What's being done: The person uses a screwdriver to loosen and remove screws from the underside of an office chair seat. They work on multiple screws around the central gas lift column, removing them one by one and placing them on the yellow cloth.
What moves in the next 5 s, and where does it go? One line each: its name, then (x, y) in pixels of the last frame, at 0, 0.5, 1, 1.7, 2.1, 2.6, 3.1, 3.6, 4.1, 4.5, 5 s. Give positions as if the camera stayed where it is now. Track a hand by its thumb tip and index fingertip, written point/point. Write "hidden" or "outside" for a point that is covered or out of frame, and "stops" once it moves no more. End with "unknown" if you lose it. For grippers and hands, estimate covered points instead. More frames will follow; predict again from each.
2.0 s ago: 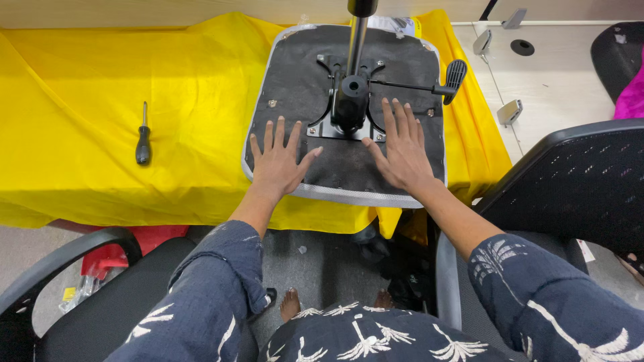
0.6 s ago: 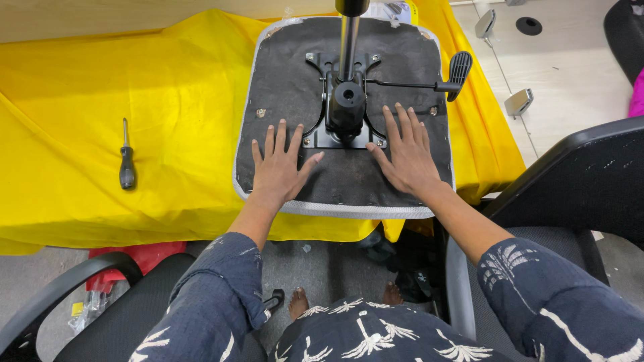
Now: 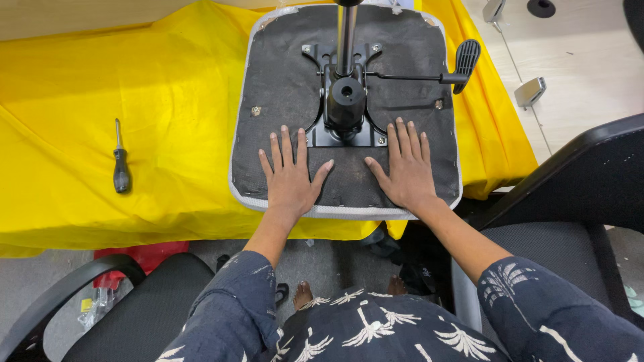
black-handled screwdriver: (121, 163) (121, 163) (121, 163) (121, 163) (137, 156) (137, 170) (266, 154) (320, 165) (378, 166) (395, 162) (436, 130)
left hand: (330, 164)/(299, 130) (322, 170)/(290, 140) (307, 201)/(299, 163) (162, 173)/(138, 150) (173, 181)/(163, 171) (167, 174)/(167, 170) (274, 145)/(281, 156) (343, 156)/(329, 152) (407, 173)/(395, 159) (365, 149)/(364, 142) (365, 164)/(365, 143)
right hand: (368, 161)/(393, 124) (369, 160)/(393, 126) (370, 167)/(403, 143) (263, 185)/(280, 145) (262, 191)/(278, 149) (267, 208)/(274, 172) (283, 217)/(286, 183) (333, 200)/(333, 166) (369, 195)/(361, 183) (411, 161)/(400, 158) (443, 120)/(441, 126)

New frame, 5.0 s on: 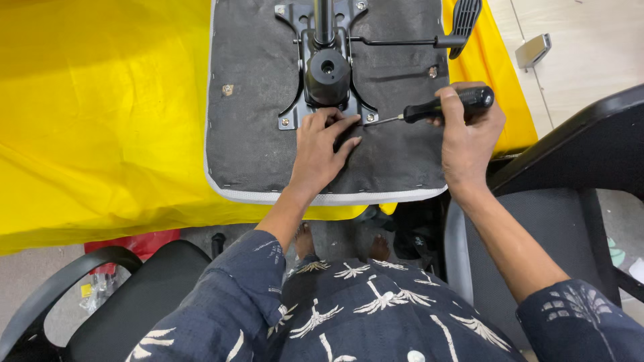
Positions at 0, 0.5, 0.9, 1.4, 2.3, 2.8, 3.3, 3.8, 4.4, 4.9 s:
black-handled screwdriver: (435, 109) (418, 89) (414, 89) (416, 87) (414, 89) (389, 67) (389, 63) (381, 69) (387, 62) (383, 67)
right hand: (445, 91)/(443, 98) (427, 71)/(427, 80) (419, 70)/(423, 81) (420, 67)/(425, 77) (413, 67)/(420, 76) (385, 59)/(407, 29) (397, 58)/(395, 16) (374, 55)/(379, 23) (388, 45)/(384, 18) (373, 45)/(395, 17)

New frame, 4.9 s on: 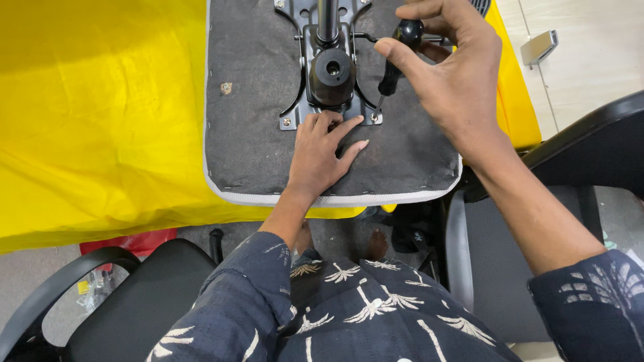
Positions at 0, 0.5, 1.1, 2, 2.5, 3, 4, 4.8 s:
black-handled screwdriver: (393, 70) (390, 69) (390, 66) (400, 75) (390, 75) (398, 75) (410, 67) (402, 73)
left hand: (364, 147)/(360, 119) (363, 146)/(360, 117) (365, 127)/(361, 106) (391, 101)/(385, 91) (384, 98)/(374, 88) (387, 99)/(373, 93) (357, 141)/(358, 113) (358, 142)/(359, 115)
right hand: (380, 44)/(405, 14) (380, 41)/(393, 20) (384, 48)/(383, 19) (403, 57)/(418, 29) (393, 71)/(382, 36) (390, 52)/(418, 26) (425, 49)/(426, 8) (410, 46)/(418, 16)

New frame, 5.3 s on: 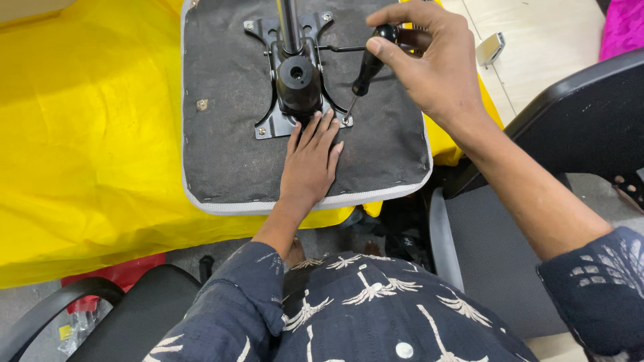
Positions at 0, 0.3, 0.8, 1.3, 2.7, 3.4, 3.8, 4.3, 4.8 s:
black-handled screwdriver: (367, 71) (363, 75) (360, 71) (357, 68) (353, 79) (349, 77) (344, 72) (329, 59) (348, 64)
right hand: (372, 45)/(374, 21) (360, 48)/(372, 24) (352, 47)/(359, 18) (353, 60)/(347, 23) (345, 56)/(326, 22) (327, 33)/(343, 38) (318, 73)/(337, 61) (324, 70)/(327, 10) (330, 47)/(354, 15)

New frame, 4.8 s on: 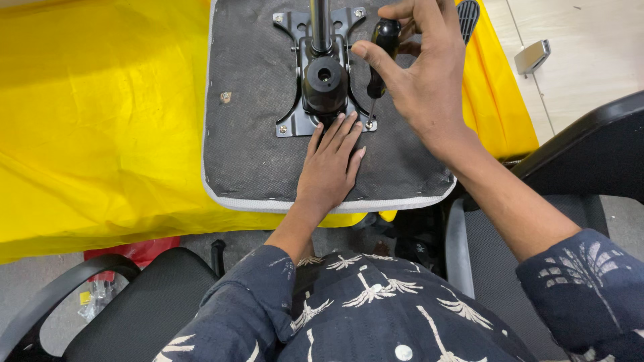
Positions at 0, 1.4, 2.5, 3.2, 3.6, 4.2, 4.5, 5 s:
black-handled screwdriver: (379, 72) (393, 88) (388, 81) (385, 85) (395, 88) (396, 83) (392, 88) (377, 90)
left hand: (363, 152)/(359, 123) (362, 151)/(360, 123) (361, 153)/(362, 128) (368, 154)/(366, 126) (370, 160)/(365, 131) (375, 170)/(366, 129) (374, 169)/(365, 130) (372, 165)/(363, 126)
right hand: (362, 52)/(391, 21) (397, 70)/(420, 41) (406, 57)/(409, 26) (390, 69)/(390, 37) (395, 59)/(413, 41) (410, 60)/(418, 32) (390, 59)/(416, 43) (387, 72)/(392, 59)

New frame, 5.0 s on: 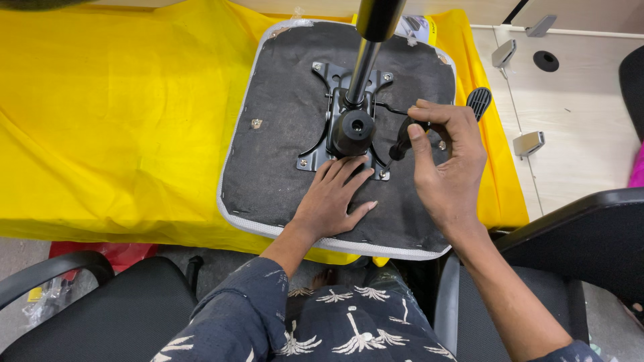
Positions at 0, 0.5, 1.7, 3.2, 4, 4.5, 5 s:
black-handled screwdriver: (401, 145) (395, 144) (419, 139) (414, 143) (407, 144) (396, 151) (395, 146)
right hand: (412, 132)/(418, 123) (398, 131)/(400, 103) (430, 127)/(443, 101) (416, 120)/(446, 114) (413, 124)/(430, 105) (394, 138)/(408, 127) (401, 129)/(403, 111)

